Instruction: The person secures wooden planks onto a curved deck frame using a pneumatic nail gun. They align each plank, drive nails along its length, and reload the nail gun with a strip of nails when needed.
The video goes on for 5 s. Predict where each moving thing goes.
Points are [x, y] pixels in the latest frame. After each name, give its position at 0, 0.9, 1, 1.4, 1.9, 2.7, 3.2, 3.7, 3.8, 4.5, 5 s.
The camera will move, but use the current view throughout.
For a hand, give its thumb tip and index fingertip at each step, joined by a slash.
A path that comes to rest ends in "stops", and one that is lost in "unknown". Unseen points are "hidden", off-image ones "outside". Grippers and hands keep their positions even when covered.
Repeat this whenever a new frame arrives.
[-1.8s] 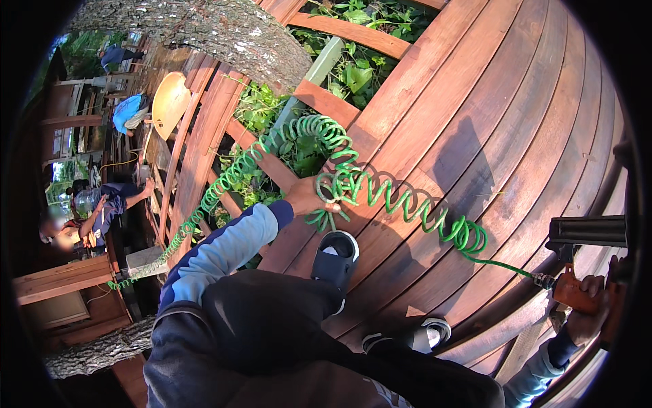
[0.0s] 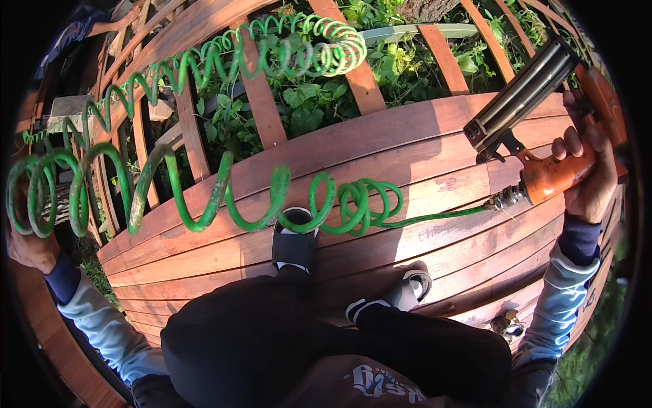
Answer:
orange pneumatic nail gun: [562, 128] [408, 139] [406, 138] [406, 139] [399, 141] [407, 148] [411, 174] [412, 180] [412, 182] [413, 184] [427, 148]
right hand: [590, 132]/[578, 97] [396, 142]/[397, 137] [393, 141]/[395, 135] [399, 141]/[399, 139] [390, 140]/[390, 141] [393, 147]/[396, 148] [399, 173]/[400, 172] [396, 185]/[398, 182] [395, 185]/[397, 182] [400, 183]/[402, 178] [415, 147]/[418, 148]

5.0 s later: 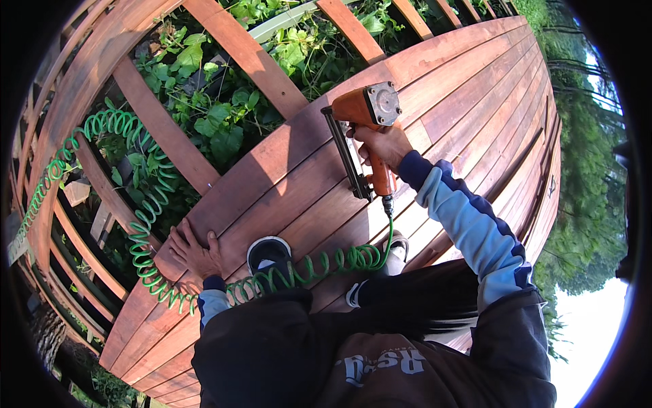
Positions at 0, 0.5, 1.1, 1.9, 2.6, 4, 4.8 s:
orange pneumatic nail gun: [365, 131] [354, 124] [354, 123] [367, 121] [372, 146] [372, 145] [436, 121]
right hand: [353, 135]/[354, 134] [343, 129]/[343, 128] [345, 125]/[344, 125] [354, 124]/[354, 117] [361, 150]/[361, 143] [364, 148]/[363, 144] [428, 119]/[427, 117]

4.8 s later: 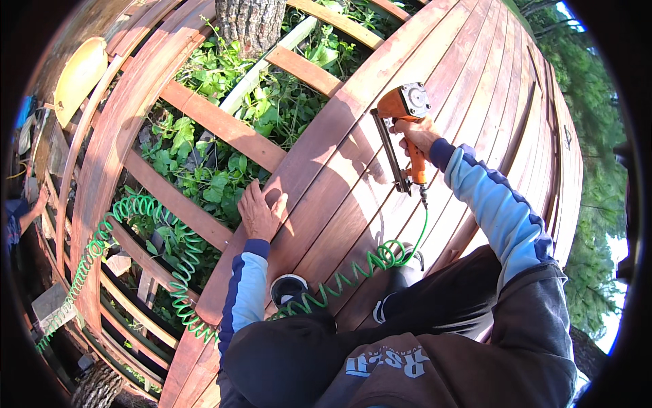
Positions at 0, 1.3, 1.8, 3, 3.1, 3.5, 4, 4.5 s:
orange pneumatic nail gun: [402, 128] [459, 112] [461, 106] [519, 81] [495, 83] [404, 113] [398, 110] [398, 110]
green coiled air hose: [183, 306] [183, 306] [183, 306] [222, 247] [215, 243] [206, 273] stops
left hand: [282, 199]/[258, 183] [284, 180]/[266, 191] [280, 179]/[265, 188] [281, 180]/[255, 183] [282, 176]/[261, 183] [285, 178]/[263, 187] [285, 181]/[259, 188] [284, 185]/[259, 192]
right hand: [393, 129]/[395, 127] [450, 110]/[449, 112] [455, 101]/[452, 100] [520, 71]/[510, 67] [490, 78]/[483, 76] [397, 115]/[399, 114] [391, 112]/[392, 111] [392, 113]/[393, 116]

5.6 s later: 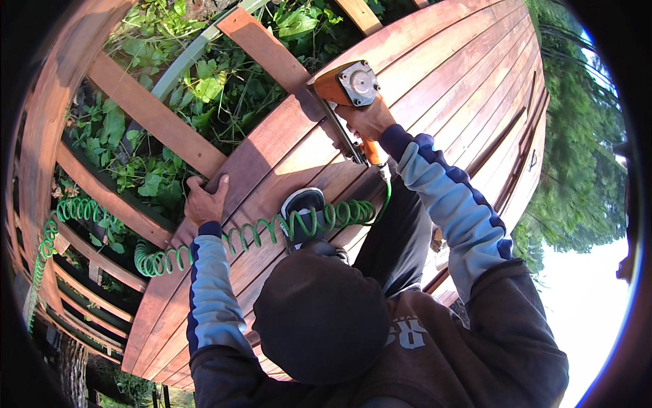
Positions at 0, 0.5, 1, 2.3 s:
orange pneumatic nail gun: [348, 105] [366, 102] [430, 131] [440, 71]
left hand: [225, 177]/[199, 182] [223, 176]/[195, 180] [275, 117]/[254, 110] [299, 98]/[267, 112]
right hand: [335, 108]/[337, 103] [356, 104]/[355, 101] [424, 127]/[419, 125] [433, 68]/[430, 66]

